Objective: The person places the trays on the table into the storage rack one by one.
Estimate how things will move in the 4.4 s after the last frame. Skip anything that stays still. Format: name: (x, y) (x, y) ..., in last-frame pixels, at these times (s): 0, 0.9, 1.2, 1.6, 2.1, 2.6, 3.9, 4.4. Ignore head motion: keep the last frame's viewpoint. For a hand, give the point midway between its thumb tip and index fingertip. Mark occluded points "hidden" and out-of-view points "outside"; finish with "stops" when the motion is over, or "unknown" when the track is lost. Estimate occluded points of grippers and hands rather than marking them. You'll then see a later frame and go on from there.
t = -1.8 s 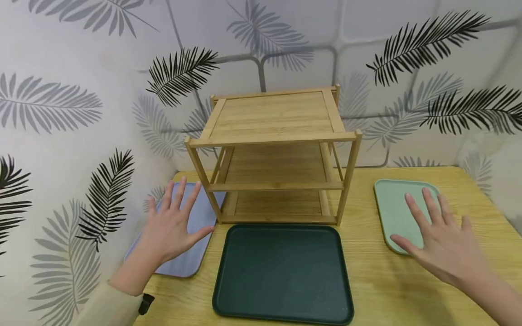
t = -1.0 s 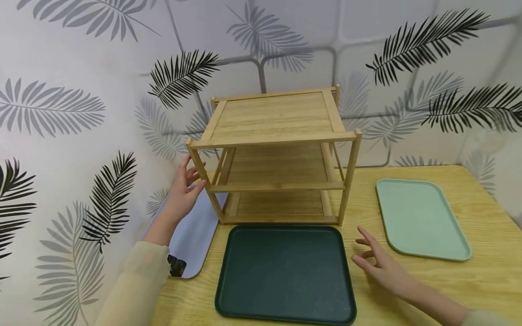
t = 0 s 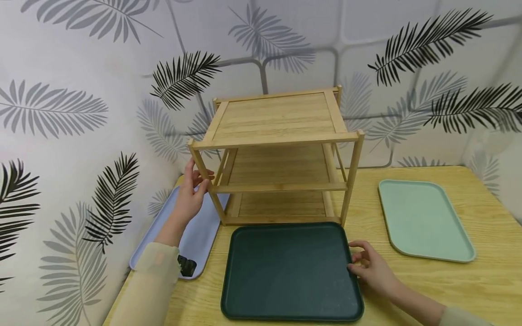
dark green tray: (291, 270) (305, 265) (311, 253) (306, 234) (302, 217) (318, 201) (309, 126) (305, 124)
right hand: (342, 248) (361, 236) (371, 224) (376, 203) (377, 182) (395, 170) (373, 109) (373, 106)

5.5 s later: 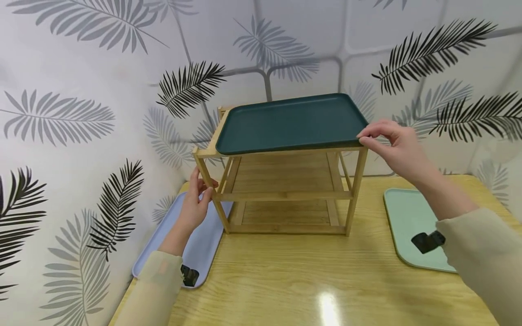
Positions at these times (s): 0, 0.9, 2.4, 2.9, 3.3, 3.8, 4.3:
dark green tray: (292, 124) (278, 119) stops
mint green tray: (425, 226) (425, 226) (432, 228) (423, 238) (408, 251) (407, 251) (404, 259)
right hand: (352, 141) (332, 138) (392, 248) (379, 261) (366, 256) (396, 204) (399, 216)

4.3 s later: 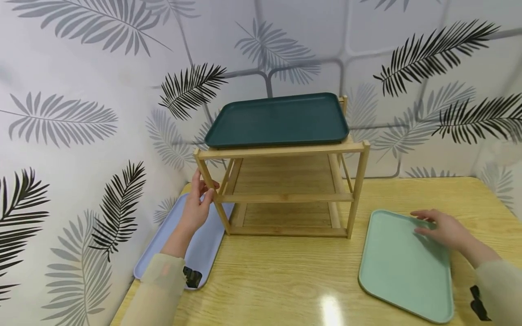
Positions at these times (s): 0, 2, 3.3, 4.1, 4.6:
mint green tray: (406, 262) hidden (283, 195) (282, 195) (280, 187)

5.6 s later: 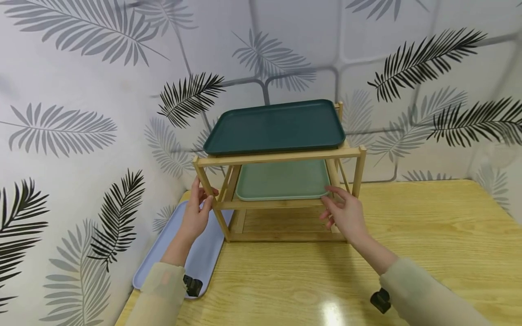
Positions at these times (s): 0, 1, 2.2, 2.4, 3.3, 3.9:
lavender blue tray: (188, 248) (188, 248) (188, 248) (188, 248) (184, 252) (190, 268)
left hand: (214, 183) (214, 183) (213, 223) (210, 253) (214, 289) (234, 290)
right hand: (319, 190) (351, 162) stops

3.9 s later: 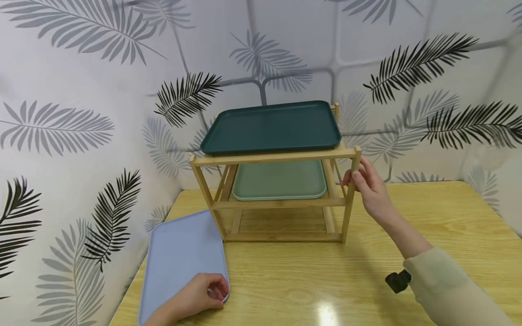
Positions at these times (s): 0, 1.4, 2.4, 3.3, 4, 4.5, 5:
lavender blue tray: (185, 267) (198, 279) (200, 279) (206, 283) (220, 284) (228, 287) (235, 290)
left hand: (230, 290) (227, 263) (187, 240) (181, 246) (182, 259) (186, 267) (189, 270)

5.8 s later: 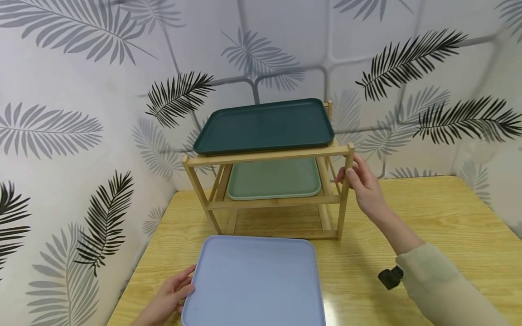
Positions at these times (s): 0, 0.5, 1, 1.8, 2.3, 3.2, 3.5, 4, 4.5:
lavender blue tray: (255, 283) (273, 266) (280, 246) (282, 234) (283, 233) (283, 232) (281, 229) (276, 217) (276, 213)
left hand: (202, 267) (219, 254) (228, 240) (229, 231) (253, 242) (279, 259) (276, 254) (269, 237) (269, 229)

